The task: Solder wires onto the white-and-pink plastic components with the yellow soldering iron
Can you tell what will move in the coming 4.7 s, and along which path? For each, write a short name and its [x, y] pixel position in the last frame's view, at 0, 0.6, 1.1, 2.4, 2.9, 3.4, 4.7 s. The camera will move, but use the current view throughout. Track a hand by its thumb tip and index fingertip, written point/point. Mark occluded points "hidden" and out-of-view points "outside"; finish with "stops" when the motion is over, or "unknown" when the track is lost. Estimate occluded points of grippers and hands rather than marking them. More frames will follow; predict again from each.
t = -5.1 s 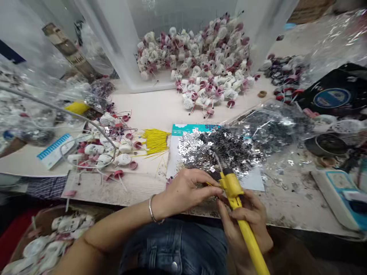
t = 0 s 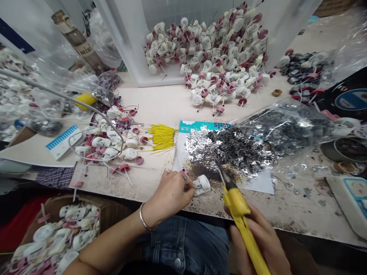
yellow soldering iron: [241, 218] [225, 207] [215, 196] [241, 198] [241, 202] hidden [230, 192]
white-and-pink plastic component: [200, 186] [200, 197] hidden hidden hidden hidden hidden
white-and-pink plastic component: hidden hidden hidden [187, 68] [186, 57] [204, 178] [204, 186]
left hand: [189, 189]/[191, 198] [199, 211]/[201, 190] [86, 223]/[89, 221] [197, 76]/[193, 77] [201, 52]/[193, 56] [205, 192]/[198, 183] [180, 195]/[184, 197]
right hand: [234, 231]/[235, 224] [209, 201]/[215, 213] [204, 191]/[209, 198] [229, 204]/[235, 215] [232, 206]/[236, 221] unknown

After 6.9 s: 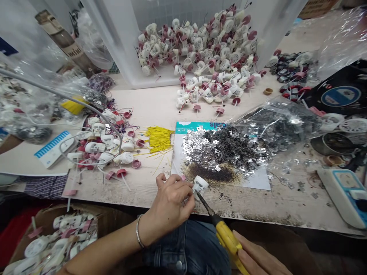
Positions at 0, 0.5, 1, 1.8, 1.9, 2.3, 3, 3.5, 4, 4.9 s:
yellow soldering iron: hidden [245, 215] [214, 200] [226, 215] [223, 214] [222, 215] [219, 205] [223, 200] [271, 213] [282, 229]
white-and-pink plastic component: [199, 186] [198, 188] [194, 190] [191, 191] [190, 191] [190, 192] [190, 192] [203, 196] stops
left hand: [191, 194]/[190, 201] [199, 222]/[195, 190] [188, 175]/[189, 177] [181, 172]/[183, 175] [182, 172]/[183, 174] [183, 170]/[182, 174] [182, 169]/[183, 174] [161, 158]/[162, 161] [211, 169]/[210, 172] [228, 169]/[223, 170]

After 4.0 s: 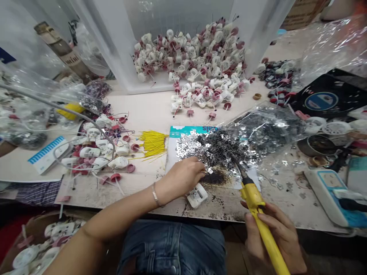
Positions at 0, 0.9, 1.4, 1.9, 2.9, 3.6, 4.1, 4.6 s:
yellow soldering iron: [258, 214] [268, 229] [259, 236] [253, 231] [264, 226] [222, 207] [217, 202] [213, 211]
short yellow wire: hidden hidden hidden hidden [216, 176] [190, 187] [185, 186] [185, 197]
left hand: [203, 172]/[202, 174] [220, 171]/[215, 172] [211, 175]/[207, 181] [210, 175]/[207, 179] [208, 177]/[206, 182] [182, 197]/[193, 195] [189, 194]/[191, 196] [187, 197]/[190, 201]
right hand: [246, 212]/[254, 216] [260, 234]/[284, 234] [258, 246]/[264, 234] [250, 234]/[256, 226] [247, 223]/[254, 224] [206, 193]/[208, 200] [195, 198]/[206, 201] [199, 205]/[200, 215]

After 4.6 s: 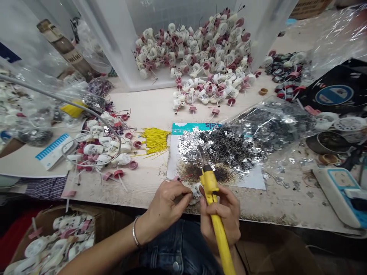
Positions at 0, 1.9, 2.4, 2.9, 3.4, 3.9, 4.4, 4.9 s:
yellow soldering iron: [215, 209] hidden hidden [220, 210] [207, 201] [212, 194] [221, 187] [223, 197]
white-and-pink plastic component: [196, 192] [190, 189] [189, 187] [190, 188] [142, 204] hidden hidden hidden
left hand: [189, 194]/[192, 198] [182, 195]/[183, 199] [182, 193]/[184, 200] [183, 194]/[185, 198] [135, 218]/[142, 200] [141, 216]/[147, 206] [184, 104]/[181, 98] [180, 100]/[178, 94]

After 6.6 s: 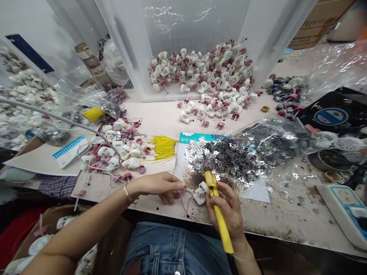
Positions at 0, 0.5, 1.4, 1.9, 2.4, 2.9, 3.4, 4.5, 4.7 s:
yellow soldering iron: [217, 208] [225, 214] [237, 236] [228, 226] [221, 217] [214, 210] [229, 212] [225, 225] [226, 226]
white-and-pink plastic component: [201, 193] [202, 195] [203, 196] [205, 193] [206, 195] [195, 196] [195, 204] stops
left hand: [188, 184]/[184, 193] [182, 211]/[183, 216] [196, 200]/[197, 203] [198, 200]/[198, 205] [204, 206]/[201, 199] [190, 183]/[192, 184] [192, 188]/[194, 191] [189, 180]/[190, 185] [189, 180]/[190, 184]
right hand: [211, 198]/[210, 201] [210, 212]/[217, 224] [236, 249]/[236, 244] unknown

